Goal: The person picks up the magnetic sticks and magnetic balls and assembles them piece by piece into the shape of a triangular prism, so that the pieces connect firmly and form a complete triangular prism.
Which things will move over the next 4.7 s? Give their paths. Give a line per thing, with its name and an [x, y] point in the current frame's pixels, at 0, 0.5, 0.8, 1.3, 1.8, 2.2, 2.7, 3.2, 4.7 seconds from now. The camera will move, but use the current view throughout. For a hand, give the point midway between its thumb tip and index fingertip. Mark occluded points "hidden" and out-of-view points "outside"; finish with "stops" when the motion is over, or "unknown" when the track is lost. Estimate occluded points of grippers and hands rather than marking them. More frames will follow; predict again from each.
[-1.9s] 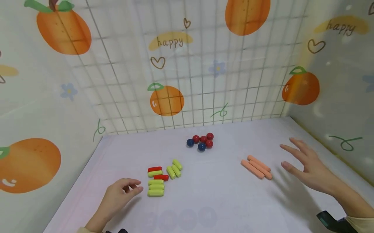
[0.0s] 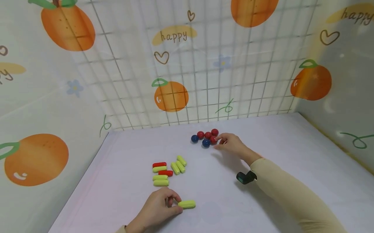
short yellow-green magnetic stick: [186, 204] [195, 206] [197, 205] [198, 204] [194, 201] [192, 200] [191, 199] [191, 199] [196, 203]
red magnetic ball: [213, 140] [213, 140] [213, 140] [214, 140] [214, 153] [217, 182] [216, 193] [211, 196] [207, 193]
left hand: [181, 205] [189, 206] [191, 206] [191, 205] [188, 203] [186, 202] [186, 201] [186, 200] [191, 207]
right hand: [214, 143] [214, 140] [213, 141] [212, 142] [212, 156] [215, 184] [214, 196] [208, 199] [207, 197]

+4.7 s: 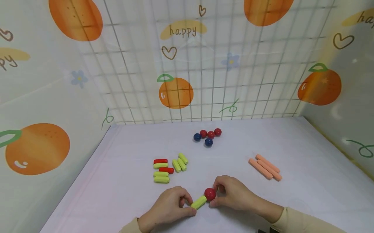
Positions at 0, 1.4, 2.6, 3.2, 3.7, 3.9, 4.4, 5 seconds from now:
short yellow-green magnetic stick: [199, 203] [206, 205] [204, 196] stops
red magnetic ball: [210, 194] [195, 194] [190, 195] stops
blue magnetic ball: [209, 142] [209, 142] [208, 142] [215, 157] [219, 186] [220, 189] [219, 192] [219, 193]
left hand: [193, 207] [196, 195] [191, 198] stops
right hand: [210, 197] [217, 143] [207, 143] [213, 158] [217, 187] [217, 192] [217, 194] [217, 195]

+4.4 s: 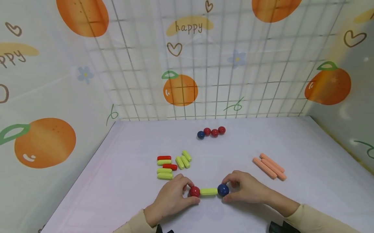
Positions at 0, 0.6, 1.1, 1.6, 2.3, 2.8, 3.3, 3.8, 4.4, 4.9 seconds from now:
short yellow-green magnetic stick: [209, 192] [209, 192] [212, 193] [215, 197] stops
short yellow-green magnetic stick: [165, 176] [165, 176] [165, 176] [165, 176] [166, 176] [165, 176] [164, 175] [173, 177] [197, 178] [207, 180]
red magnetic ball: [195, 192] [195, 193] [198, 193] [202, 198] stops
blue magnetic ball: [223, 190] [223, 191] [226, 192] [228, 194] [231, 195] stops
left hand: [196, 194] [197, 195] [193, 189] [166, 175] [162, 178] [161, 176] [160, 178] [170, 180] [193, 182] [202, 186]
right hand: [221, 192] [221, 193] [223, 194] [225, 195] [228, 197] stops

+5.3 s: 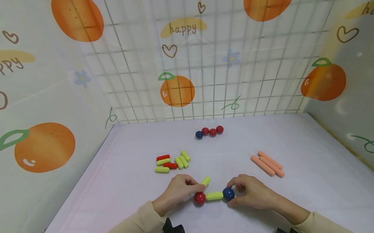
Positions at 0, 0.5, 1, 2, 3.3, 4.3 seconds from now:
red magnetic ball: [200, 198] [200, 198] [200, 198] [196, 197] [192, 196] [191, 194]
left hand: [201, 188] [203, 190] [202, 191] [196, 195] [192, 196] [192, 196]

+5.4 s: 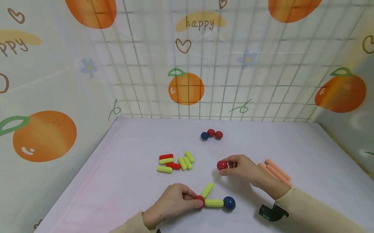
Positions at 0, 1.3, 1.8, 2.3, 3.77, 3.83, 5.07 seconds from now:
short yellow-green magnetic stick: [214, 203] [214, 203] [214, 203] [214, 203] [230, 194] [230, 194] [234, 184]
short yellow-green magnetic stick: [207, 190] [207, 190] [207, 190] [207, 190] [218, 196] [217, 196] [226, 192]
red magnetic ball: [199, 202] [201, 203] [201, 204] [201, 205] [228, 210] [228, 209] [240, 197]
blue magnetic ball: [229, 203] [229, 203] [229, 203] [229, 203] [233, 181] [232, 181] [229, 172]
red magnetic ball: [222, 166] [218, 184] [218, 183] [218, 183] [209, 185] [209, 185] [213, 187]
left hand: [198, 201] [200, 203] [201, 204] [201, 204] [213, 206] [205, 197] [162, 175]
right hand: [218, 167] [213, 186] [213, 185] [213, 184] [231, 199] [229, 201] [238, 200]

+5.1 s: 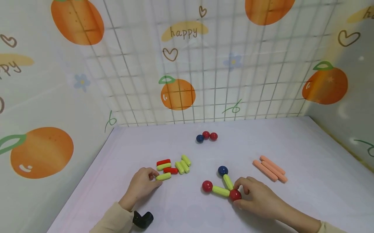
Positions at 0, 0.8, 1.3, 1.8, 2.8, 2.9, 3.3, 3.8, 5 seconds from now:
short yellow-green magnetic stick: [164, 177] [178, 176] [198, 177] [206, 177] [209, 180] stops
blue magnetic ball: [223, 171] [222, 170] [218, 171] [215, 172] stops
red magnetic ball: [207, 186] [207, 186] [205, 189] [204, 194] stops
left hand: [159, 180] [174, 181] [194, 182] [201, 182] [204, 184] stops

